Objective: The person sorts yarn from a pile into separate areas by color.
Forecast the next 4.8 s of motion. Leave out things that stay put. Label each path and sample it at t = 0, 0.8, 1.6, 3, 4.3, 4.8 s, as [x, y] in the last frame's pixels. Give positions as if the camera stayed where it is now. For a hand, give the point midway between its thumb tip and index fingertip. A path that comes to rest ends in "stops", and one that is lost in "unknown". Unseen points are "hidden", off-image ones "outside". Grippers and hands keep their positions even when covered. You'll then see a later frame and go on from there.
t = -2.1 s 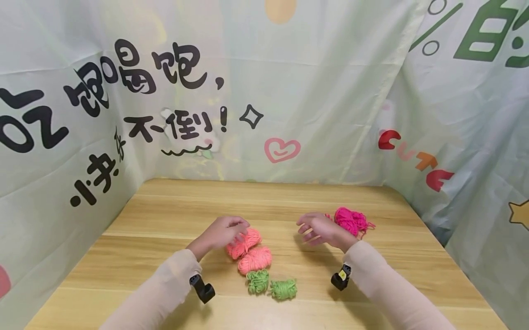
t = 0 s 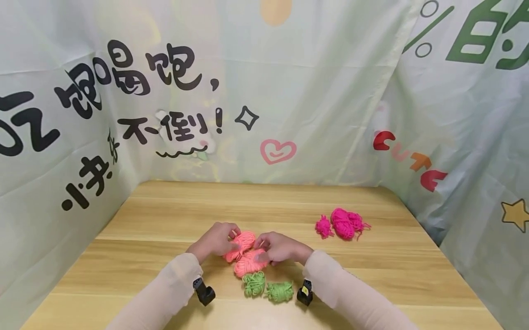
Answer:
coral yarn skein: [251, 263] [252, 262] [255, 260] [261, 245] [268, 232] [273, 228]
right hand: [259, 257] [258, 261] [261, 257] [265, 243] [274, 229] [279, 225]

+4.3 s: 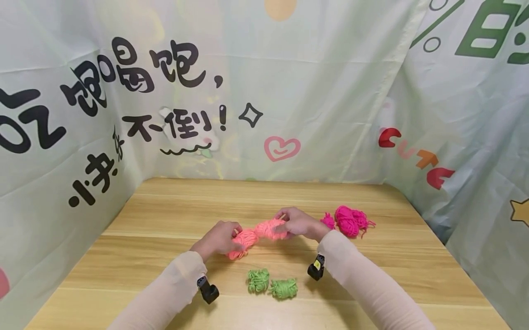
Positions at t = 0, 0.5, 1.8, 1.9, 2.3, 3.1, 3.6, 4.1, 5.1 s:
coral yarn skein: [243, 244] [244, 244] [253, 234] [255, 233] [259, 228] [267, 225] [272, 226] [278, 225] [282, 225]
coral yarn skein: [272, 230] [277, 226] [288, 221] [290, 221] [293, 220] [296, 222] [297, 224] stops
left hand: [247, 243] [248, 243] [257, 232] [259, 231] [261, 226] [271, 223] [276, 224] [282, 223] [284, 228]
right hand: [278, 227] [282, 223] [296, 221] [296, 221] [299, 221] [303, 221] stops

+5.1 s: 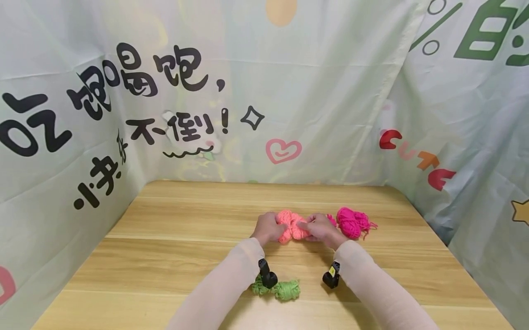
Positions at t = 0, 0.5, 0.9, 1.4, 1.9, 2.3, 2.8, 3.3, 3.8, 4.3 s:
left hand: [286, 229] [285, 231] [285, 230] [284, 224] [281, 223] [281, 229] [277, 244] [273, 262] [272, 272] [273, 279]
right hand: [306, 225] [305, 227] [305, 226] [311, 222] [311, 220] [309, 224] [303, 237] [295, 256] [290, 268] [289, 277]

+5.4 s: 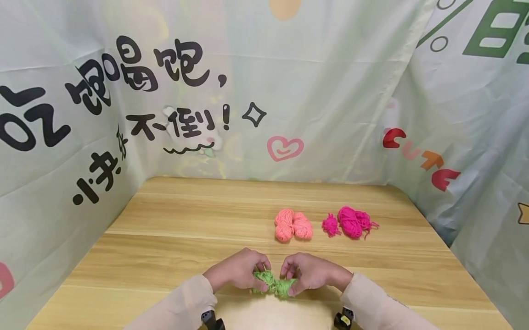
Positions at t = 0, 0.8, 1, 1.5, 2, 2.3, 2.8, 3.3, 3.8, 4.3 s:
loose green yarn bundle: [263, 282] [259, 281] [258, 279] [256, 271] [253, 260] [249, 253] [242, 245] [234, 239] [227, 236] [223, 233]
wound green yarn bundle: [285, 288] [284, 288] [283, 286] [282, 281] [280, 274] [279, 273] [278, 271] [275, 267] [271, 261] [268, 259]
left hand: [273, 283] [268, 284] [267, 281] [265, 273] [263, 258] [259, 251] [251, 242] [242, 235] [236, 233] [232, 230]
right hand: [291, 288] [289, 291] [289, 290] [288, 284] [284, 277] [282, 275] [281, 269] [275, 264] [271, 259] [268, 257]

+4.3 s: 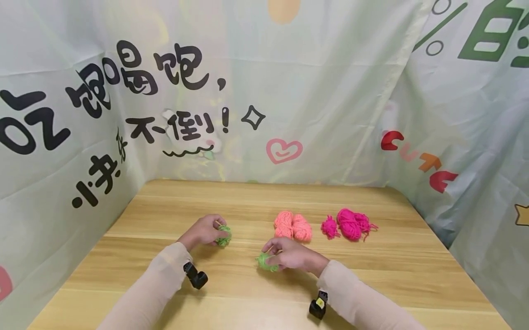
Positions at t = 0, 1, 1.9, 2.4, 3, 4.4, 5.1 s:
loose green yarn bundle: [222, 236] [217, 232] [209, 230] stops
wound green yarn bundle: [268, 261] [261, 253] [253, 244] [247, 239] [243, 234] [233, 226] [227, 226]
left hand: [231, 232] [224, 230] [216, 227] [214, 227] [215, 227] [212, 224] [210, 223]
right hand: [268, 259] [261, 251] [253, 243] [248, 237] [246, 231] [236, 223] [230, 223]

